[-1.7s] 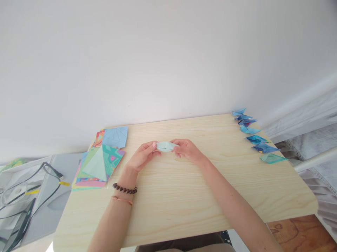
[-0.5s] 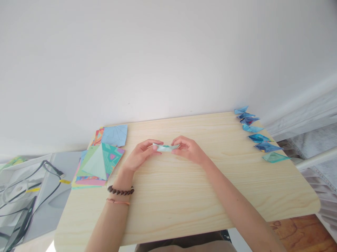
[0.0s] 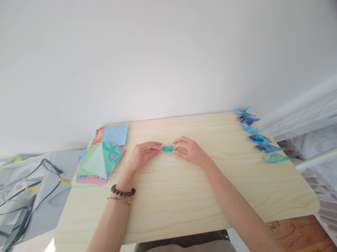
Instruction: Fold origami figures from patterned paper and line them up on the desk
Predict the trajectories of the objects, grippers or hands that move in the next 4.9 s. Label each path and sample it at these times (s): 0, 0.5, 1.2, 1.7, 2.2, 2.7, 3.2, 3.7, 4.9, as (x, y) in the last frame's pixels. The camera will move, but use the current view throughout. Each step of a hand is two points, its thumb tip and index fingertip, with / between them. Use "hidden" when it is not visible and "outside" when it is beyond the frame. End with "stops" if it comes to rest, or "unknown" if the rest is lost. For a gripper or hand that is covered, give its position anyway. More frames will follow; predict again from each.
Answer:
left hand: (160, 152)/(162, 150) (161, 152)/(163, 153) (160, 152)/(161, 148) (163, 156)/(164, 150) (169, 153)/(172, 151) (170, 151)/(172, 151) (163, 152)/(164, 151) (163, 153)/(164, 154) (163, 156)/(163, 146)
right hand: (175, 152)/(174, 151) (173, 150)/(170, 151) (169, 152)/(167, 149) (179, 153)/(177, 149) (176, 154)/(173, 151) (176, 153)/(174, 150) (173, 152)/(171, 147) (171, 151)/(171, 153) (177, 156)/(173, 145)

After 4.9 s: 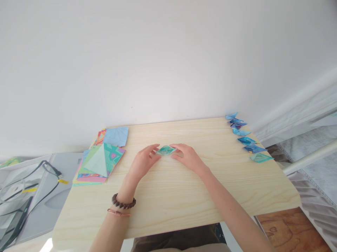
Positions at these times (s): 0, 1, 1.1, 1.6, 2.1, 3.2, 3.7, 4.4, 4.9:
green patterned origami figure: (166, 150) (170, 150) (169, 150) (230, 169) (265, 167) (267, 170) (263, 164) stops
left hand: (160, 156)/(161, 147) (162, 154)/(160, 153) (163, 155)/(162, 155) (165, 159)/(164, 157) (165, 161)/(164, 159) (165, 162)/(164, 160) (165, 162)/(164, 160) (165, 162)/(165, 160) (143, 154)/(144, 147)
right hand: (174, 156)/(170, 146) (181, 146)/(177, 146) (181, 146)/(177, 145) (245, 168)/(238, 163) (288, 171)/(278, 165) (285, 169)/(283, 165) (285, 168)/(280, 166) (262, 169)/(259, 162) (159, 162)/(153, 159)

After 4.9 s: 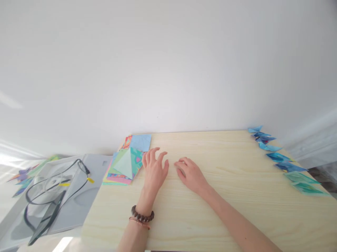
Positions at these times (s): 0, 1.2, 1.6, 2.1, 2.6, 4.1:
teal patterned paper sheet: (130, 162) (130, 155) (134, 156) (181, 162) (189, 162) (183, 169)
left hand: (167, 160)/(167, 153) (138, 162)/(136, 161) (141, 160)/(136, 160) (178, 152)/(174, 150) (187, 158)/(185, 161) (187, 156)/(190, 152)
right hand: (181, 170)/(175, 166) (181, 168)/(176, 166) (180, 168)/(176, 166) (195, 160)/(189, 154) (199, 161)/(196, 162) (191, 172)/(190, 175)

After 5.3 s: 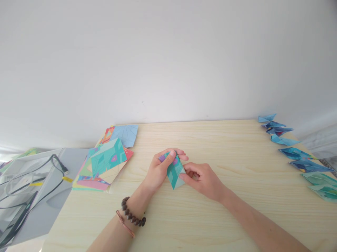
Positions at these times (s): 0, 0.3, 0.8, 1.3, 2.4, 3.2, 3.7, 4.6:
teal patterned paper sheet: (174, 170) (174, 170) (177, 171) (178, 173) (177, 182) (180, 177) (175, 187) (174, 187)
left hand: (175, 152)/(183, 154) (176, 152)/(183, 156) (178, 153)/(186, 157) (180, 154)/(188, 157) (175, 151)/(178, 162) (178, 160)/(177, 162) (178, 170)/(179, 162) (178, 171)/(180, 170)
right hand: (182, 177)/(184, 179) (182, 176)/(184, 180) (185, 170)/(181, 175) (186, 169)/(183, 173) (183, 175)/(184, 182) (185, 171)/(182, 165) (185, 178)/(182, 180) (187, 191)/(187, 195)

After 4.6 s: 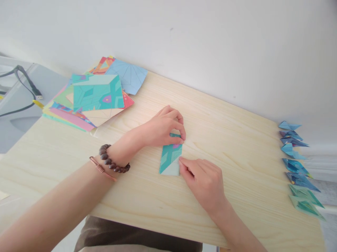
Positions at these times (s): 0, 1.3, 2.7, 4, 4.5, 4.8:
teal patterned paper sheet: (172, 155) (171, 153) (185, 141) (176, 144) (174, 140) (174, 139)
left hand: (182, 141)/(183, 141) (182, 140)/(183, 140) (178, 135)/(184, 134) (185, 133)/(182, 135) (183, 131)/(183, 131) (182, 130)/(186, 132)
right hand: (184, 164)/(182, 167) (181, 180)/(179, 177) (198, 138)/(195, 129) (188, 140)/(189, 136) (192, 137)/(185, 132) (194, 138)/(185, 132)

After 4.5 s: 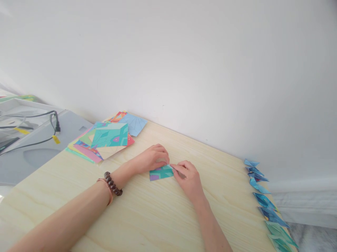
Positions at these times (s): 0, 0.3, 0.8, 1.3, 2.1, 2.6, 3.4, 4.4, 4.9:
teal patterned paper sheet: (162, 172) (162, 172) (161, 176) (160, 175) (158, 179) stops
left hand: (169, 165)/(169, 165) (168, 164)/(171, 166) (167, 166)/(171, 168) (164, 167)/(169, 169) (160, 168)/(168, 172) (160, 169)/(166, 173) (160, 167)/(165, 172) (165, 169)/(157, 173) (164, 169)/(156, 173)

